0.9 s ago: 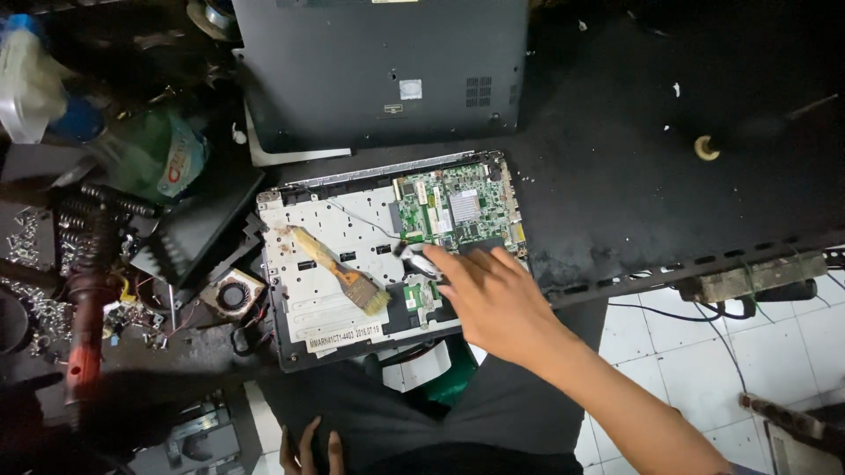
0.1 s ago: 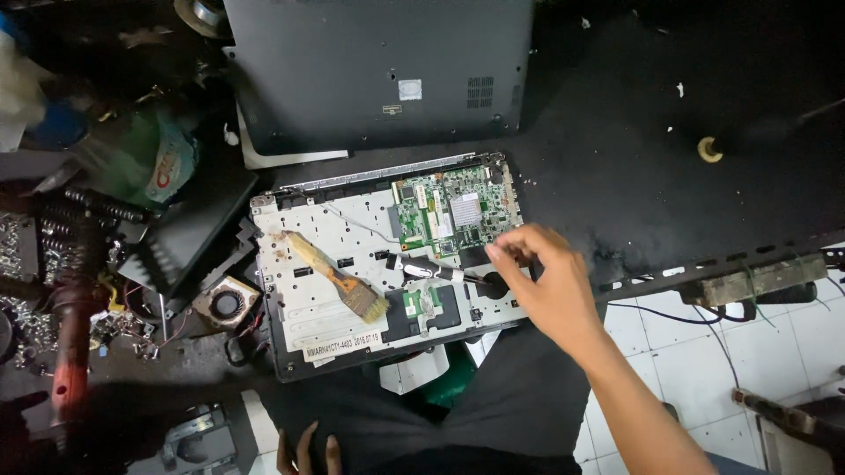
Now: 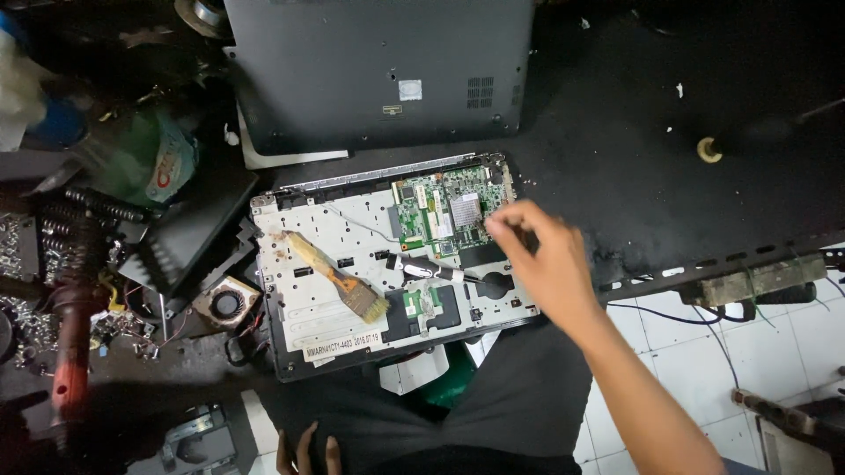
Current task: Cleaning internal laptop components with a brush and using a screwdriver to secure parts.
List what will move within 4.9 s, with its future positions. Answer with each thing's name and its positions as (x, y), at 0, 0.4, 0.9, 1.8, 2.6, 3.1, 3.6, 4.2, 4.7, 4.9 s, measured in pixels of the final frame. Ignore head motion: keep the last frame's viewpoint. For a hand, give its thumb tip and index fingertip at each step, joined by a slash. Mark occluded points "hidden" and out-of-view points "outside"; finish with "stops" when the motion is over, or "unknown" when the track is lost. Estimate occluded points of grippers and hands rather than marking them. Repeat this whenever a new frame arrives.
thin black wire: (391, 239) (399, 224) (407, 211) (409, 208) (401, 233) (401, 231) (397, 224) stops
right hand: (491, 228)/(492, 221) (478, 188)/(470, 181) (491, 205)/(481, 191) (526, 204)/(484, 198) (486, 201)/(508, 186) (503, 223)/(461, 205) (518, 232)/(463, 213) (509, 388)/(498, 373) (445, 292)/(447, 251) (438, 293)/(435, 258)

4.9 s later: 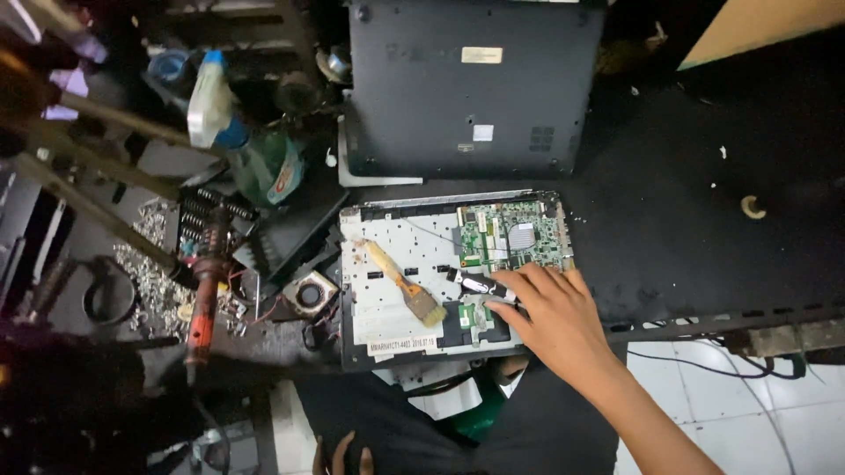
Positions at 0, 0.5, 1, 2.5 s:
black and white flat cable: (481, 285) (570, 252) (650, 254) (626, 273)
left hand: (367, 442)/(351, 437) (368, 443)/(354, 436) (366, 446)/(355, 430) (328, 282)/(316, 257)
right hand: (495, 306)/(494, 275) (576, 278)/(583, 263) (651, 273)/(662, 276) (495, 307)/(500, 293)

